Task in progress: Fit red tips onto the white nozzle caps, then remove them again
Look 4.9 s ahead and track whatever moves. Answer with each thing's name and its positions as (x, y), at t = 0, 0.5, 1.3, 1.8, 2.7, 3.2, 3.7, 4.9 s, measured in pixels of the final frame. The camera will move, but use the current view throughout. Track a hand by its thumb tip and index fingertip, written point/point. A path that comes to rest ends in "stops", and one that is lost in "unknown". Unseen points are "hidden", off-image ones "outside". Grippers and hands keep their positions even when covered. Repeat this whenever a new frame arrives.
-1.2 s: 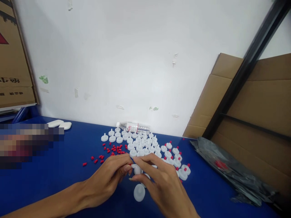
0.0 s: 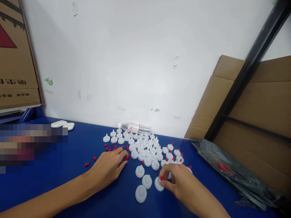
white nozzle cap: (156, 165) (156, 164) (143, 171) (141, 164) (139, 168) (144, 168) (155, 168) (155, 167)
white nozzle cap: (147, 181) (147, 181) (147, 181) (147, 181) (147, 181) (147, 181) (147, 181) (149, 170)
left hand: (124, 160)/(126, 159) (124, 159)/(124, 162) (133, 170)/(141, 166) (130, 162)/(139, 160) (132, 160)/(134, 168) (132, 163)/(138, 160) (126, 158)/(128, 157) (131, 166)/(131, 168)
right hand: (163, 180)/(162, 181) (153, 174)/(152, 161) (142, 177)/(139, 160) (142, 172)/(140, 156) (139, 171)/(133, 166) (145, 169)/(137, 172) (158, 170)/(154, 165) (151, 177)/(148, 167)

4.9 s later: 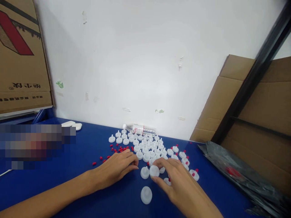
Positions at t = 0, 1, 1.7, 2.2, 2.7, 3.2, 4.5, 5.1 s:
white nozzle cap: (155, 171) (147, 168) (142, 171) (145, 173) (171, 159) (158, 179) stops
white nozzle cap: (146, 195) (146, 195) (146, 195) (146, 195) (146, 195) (146, 195) (152, 167) (151, 167)
small red tip: hidden hidden (136, 166) (154, 161) (169, 157) (157, 173) hidden (159, 172)
left hand: (136, 167)/(136, 168) (137, 167)/(144, 161) (138, 168)/(134, 176) (141, 172)/(137, 180) (134, 165)/(137, 158) (136, 174)/(145, 163) (138, 167)/(145, 160) (138, 167)/(148, 162)
right hand: (157, 178)/(154, 168) (149, 172)/(143, 157) (144, 174)/(139, 159) (144, 178)/(139, 165) (171, 161)/(170, 155) (157, 174)/(157, 177) (152, 173)/(148, 164) (150, 175)/(146, 161)

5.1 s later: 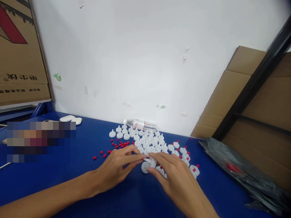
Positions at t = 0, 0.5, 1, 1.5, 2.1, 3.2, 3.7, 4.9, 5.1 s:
white nozzle cap: (152, 162) (147, 164) (145, 163) (139, 175) (142, 181) stops
white nozzle cap: (145, 167) (145, 167) (145, 167) (145, 167) (152, 161) (148, 156) (147, 159) (146, 162) (147, 159)
small red tip: (141, 159) (140, 159) (139, 160) (137, 168) (144, 176) stops
left hand: (139, 162)/(150, 157) (140, 160)/(140, 166) (138, 161)/(140, 168) (136, 170)/(134, 173) (132, 153)/(136, 150) (141, 154)/(143, 155) (140, 157)/(143, 159) (140, 158)/(134, 173) (139, 154)/(138, 163)
right hand: (151, 170)/(147, 156) (148, 169)/(142, 151) (147, 169)/(139, 153) (153, 165)/(145, 168) (148, 166)/(146, 156) (151, 164)/(144, 148) (148, 166)/(142, 154) (146, 168)/(139, 172) (146, 167)/(145, 160)

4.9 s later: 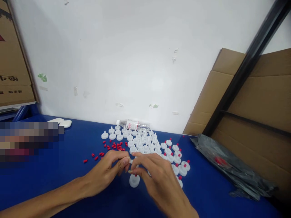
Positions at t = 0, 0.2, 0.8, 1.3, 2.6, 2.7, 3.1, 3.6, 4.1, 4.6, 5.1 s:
white nozzle cap: (135, 162) (137, 159) (134, 169) stops
white nozzle cap: hidden hidden hidden hidden (139, 159) (140, 159) (140, 161) (146, 158) (142, 160) (141, 158) (139, 161)
left hand: (131, 159)/(126, 174) (130, 154)/(129, 163) (133, 167)/(137, 165) (128, 159)/(134, 159) (128, 161)/(138, 156) (127, 161)/(138, 156) (129, 164)/(133, 164) (130, 158)/(131, 159) (133, 156)/(134, 156) (135, 159)/(130, 159) (135, 160)/(133, 161)
right hand: (137, 168)/(130, 172) (137, 167)/(135, 160) (143, 164)/(142, 153) (148, 155)/(146, 156) (142, 171)/(137, 159) (142, 173)/(137, 159) (142, 172)/(137, 160) (142, 164)/(139, 158) (142, 168)/(134, 147) (139, 165)/(134, 148) (138, 167)/(130, 152)

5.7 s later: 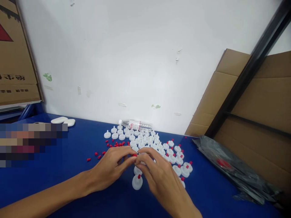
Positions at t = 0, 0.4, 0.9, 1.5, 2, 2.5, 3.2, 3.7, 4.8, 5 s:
white nozzle cap: hidden hidden hidden (153, 136) (141, 150) (139, 149) (135, 150) (135, 151) (155, 154) (155, 154)
small red tip: (135, 156) (140, 156) (147, 156) stops
small red tip: hidden hidden hidden hidden hidden (130, 146) (130, 148) hidden (156, 149) (156, 149)
left hand: (136, 157)/(136, 163) (126, 153)/(129, 150) (124, 153)/(125, 156) (128, 151)/(130, 152) (132, 148)/(132, 148) (130, 144)/(131, 144) (131, 149)/(130, 160) (132, 148)/(129, 161) (127, 150)/(128, 152) (128, 149)/(130, 150)
right hand: (143, 164)/(135, 164) (149, 160)/(143, 156) (158, 152)/(153, 154) (148, 138)/(148, 135) (139, 155)/(133, 142) (137, 153)/(135, 147) (138, 154)/(135, 155) (137, 156)/(134, 157) (165, 146)/(156, 148) (166, 144)/(163, 144)

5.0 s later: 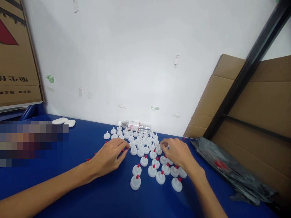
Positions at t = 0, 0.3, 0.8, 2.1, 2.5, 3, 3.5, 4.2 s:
white nozzle cap: (159, 151) (159, 150) (157, 139) (136, 153) (135, 153) (161, 139) (161, 151) hidden
small red tip: hidden hidden (131, 148) (130, 151) (129, 151) (157, 137) hidden hidden
left hand: (127, 150)/(129, 151) (128, 151)/(130, 152) (129, 152)/(132, 150) (130, 151)/(131, 157) (130, 151)/(125, 164) (127, 150)/(127, 150) (125, 150)/(125, 152) (129, 150)/(127, 151)
right hand: (164, 145)/(161, 145) (158, 151)/(162, 152) (156, 142)/(158, 138) (133, 157)/(132, 147) (130, 159)/(130, 148) (159, 138)/(157, 137) (159, 147)/(160, 150) (153, 143)/(151, 142)

